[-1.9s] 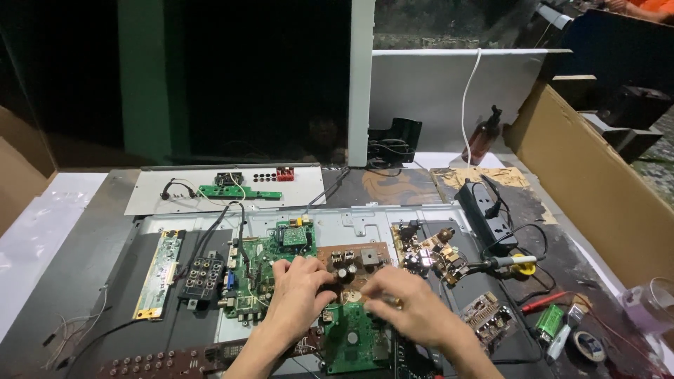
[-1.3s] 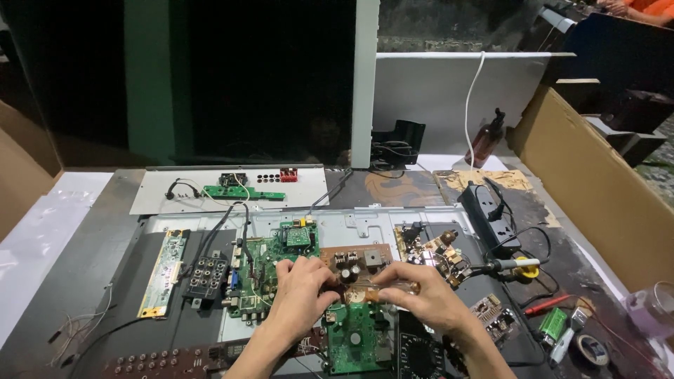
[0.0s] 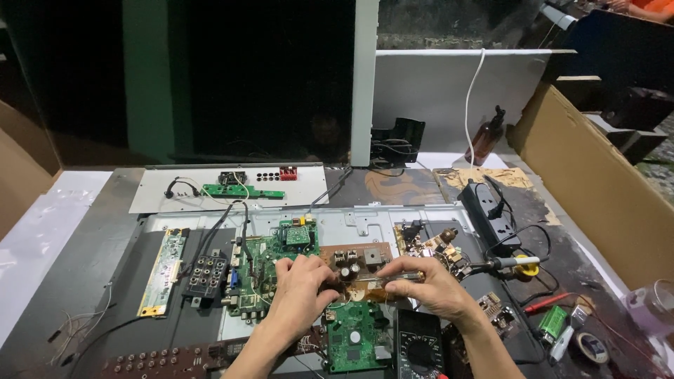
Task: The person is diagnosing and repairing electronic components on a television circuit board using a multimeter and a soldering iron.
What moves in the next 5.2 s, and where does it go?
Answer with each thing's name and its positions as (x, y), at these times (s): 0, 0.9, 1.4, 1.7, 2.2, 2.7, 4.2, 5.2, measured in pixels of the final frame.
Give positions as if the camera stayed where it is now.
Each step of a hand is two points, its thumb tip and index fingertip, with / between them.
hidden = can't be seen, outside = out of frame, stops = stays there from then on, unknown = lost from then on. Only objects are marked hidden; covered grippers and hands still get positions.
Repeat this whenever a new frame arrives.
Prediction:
small tester screwdriver: (392, 278) (388, 283) (388, 283) (386, 280) (388, 279) (389, 279) (409, 262) (401, 277)
left hand: (341, 297)/(335, 283) (340, 298)/(333, 282) (340, 296)/(334, 284) (349, 287)/(337, 278) (339, 281)/(336, 282) (339, 290)/(337, 282) (351, 278)/(340, 269) (341, 287)/(339, 267)
right hand: (386, 287)/(377, 279) (382, 293)/(372, 287) (380, 294)/(374, 284) (379, 288)/(372, 282) (381, 286)/(376, 282) (385, 286)/(379, 282) (405, 266)/(401, 264) (400, 281)/(398, 277)

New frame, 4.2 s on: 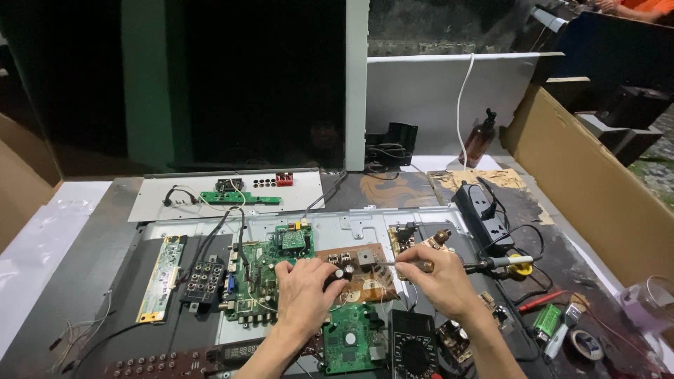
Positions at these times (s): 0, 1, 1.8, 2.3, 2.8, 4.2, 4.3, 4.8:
small tester screwdriver: (402, 264) (394, 279) (396, 276) (385, 285) stops
left hand: (347, 281)/(336, 273) (337, 290)/(334, 271) (340, 312)/(327, 305) (336, 312)/(326, 307) (335, 310)/(326, 308) (344, 309)/(329, 296) stops
right hand: (398, 268)/(395, 266) (393, 282)/(392, 279) (396, 280)/(395, 277) (384, 287)/(383, 287) (384, 288)/(382, 288) (379, 291)/(378, 290) stops

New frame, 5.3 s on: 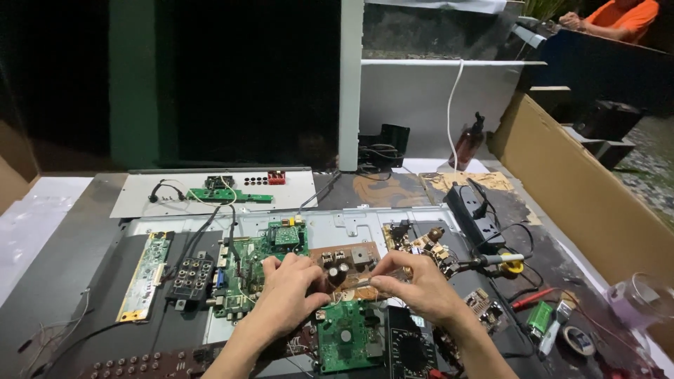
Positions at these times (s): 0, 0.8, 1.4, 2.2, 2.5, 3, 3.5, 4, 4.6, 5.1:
small tester screwdriver: (377, 279) (382, 278) (380, 278) (388, 276) (386, 275) (516, 238) (534, 272) (549, 300) stops
soldering iron: (491, 259) (491, 259) (491, 259) (491, 259) (491, 259) (491, 259) (491, 259) (494, 264) (532, 259) (448, 257)
left hand: (330, 301)/(318, 294) (330, 299)/(326, 281) (331, 303)/(328, 283) (330, 304)/(321, 300) (323, 312)/(316, 309) (318, 320)/(312, 310) (323, 312)/(317, 306) (330, 311)/(322, 304) (290, 259)/(288, 256) (304, 270)/(304, 268)
right hand: (373, 282)/(375, 282) (375, 283)/(374, 281) (374, 280)/(374, 281) (386, 268)/(389, 276) (384, 270)/(387, 273) (493, 231)/(490, 240) (536, 283)/(547, 291) (496, 249)/(513, 264) (523, 243)/(522, 259) (444, 237)/(423, 247)

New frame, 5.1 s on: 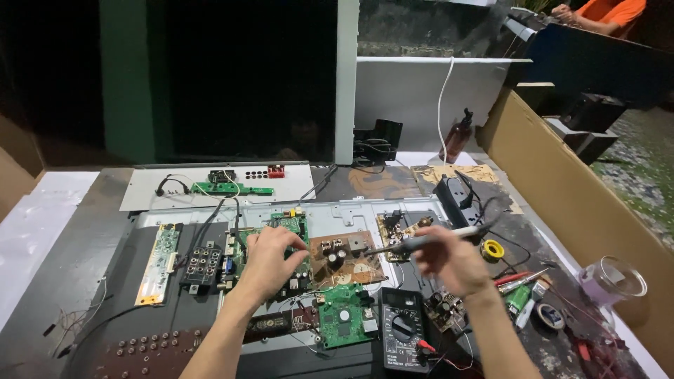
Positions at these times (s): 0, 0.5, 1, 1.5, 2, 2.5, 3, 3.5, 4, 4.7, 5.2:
soldering iron: (434, 240) (406, 242) (403, 243) (398, 247) (385, 250) (382, 243) (380, 250) (384, 250) (360, 255) (358, 262) (354, 271)
left hand: (306, 255)/(306, 253) (314, 259)/(313, 259) (303, 250)/(304, 247) (303, 255)/(303, 254) (286, 239)/(288, 235) (282, 245)/(283, 222) (284, 242)/(284, 223) (280, 246)/(280, 220) (288, 269)/(286, 260) (274, 289)/(267, 291) (275, 295)/(267, 300)
right hand: (432, 224)/(413, 233) (392, 240)/(389, 245) (391, 246)/(387, 254) (386, 250)/(383, 260) (379, 258)/(374, 263) (371, 250)/(364, 249) (369, 251)/(359, 253) (375, 254)/(363, 254) (348, 265)/(337, 257) (350, 271)/(341, 273) (343, 281)/(339, 287)

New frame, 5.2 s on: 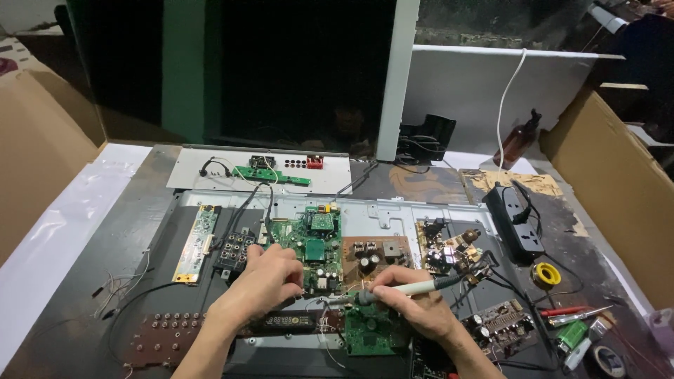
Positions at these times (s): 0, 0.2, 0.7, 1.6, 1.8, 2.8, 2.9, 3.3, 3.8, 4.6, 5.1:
soldering iron: (392, 293) (392, 292) (394, 290) (398, 286) (402, 266) (438, 233) (433, 230) (475, 233) (493, 238) stops
left hand: (302, 292)/(295, 296) (302, 297)/(292, 300) (294, 268)/(295, 272) (272, 245)/(267, 246) (273, 246)/(277, 240) (279, 248)/(281, 242) (278, 247)/(281, 242) (281, 245)/(278, 234) (353, 287)/(354, 275) (417, 271)/(413, 265) (424, 287)/(422, 277)
right hand: (375, 291)/(370, 296) (377, 290)/(370, 294) (378, 288)/(372, 293) (383, 282)/(375, 285) (389, 265)/(379, 265) (419, 231)/(412, 230) (416, 227)/(408, 228) (452, 225)/(448, 235) (473, 226)/(470, 241) (464, 227)/(461, 238) (468, 228)/(471, 243)

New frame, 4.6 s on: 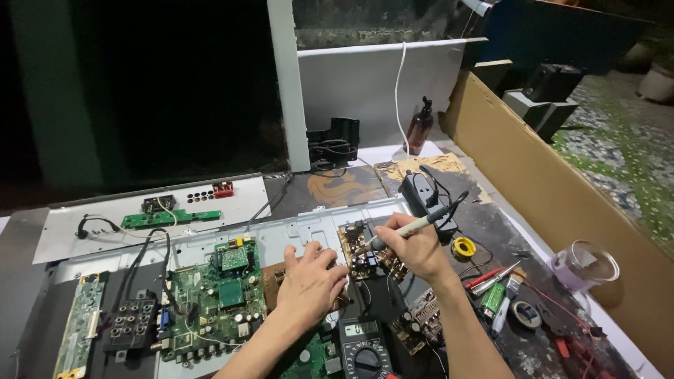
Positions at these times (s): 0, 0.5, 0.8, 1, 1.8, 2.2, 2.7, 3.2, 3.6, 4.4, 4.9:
left hand: (345, 283)/(340, 277) (355, 298)/(351, 288) (350, 292)/(348, 282) (346, 290)/(344, 279) (346, 288)/(345, 265) stops

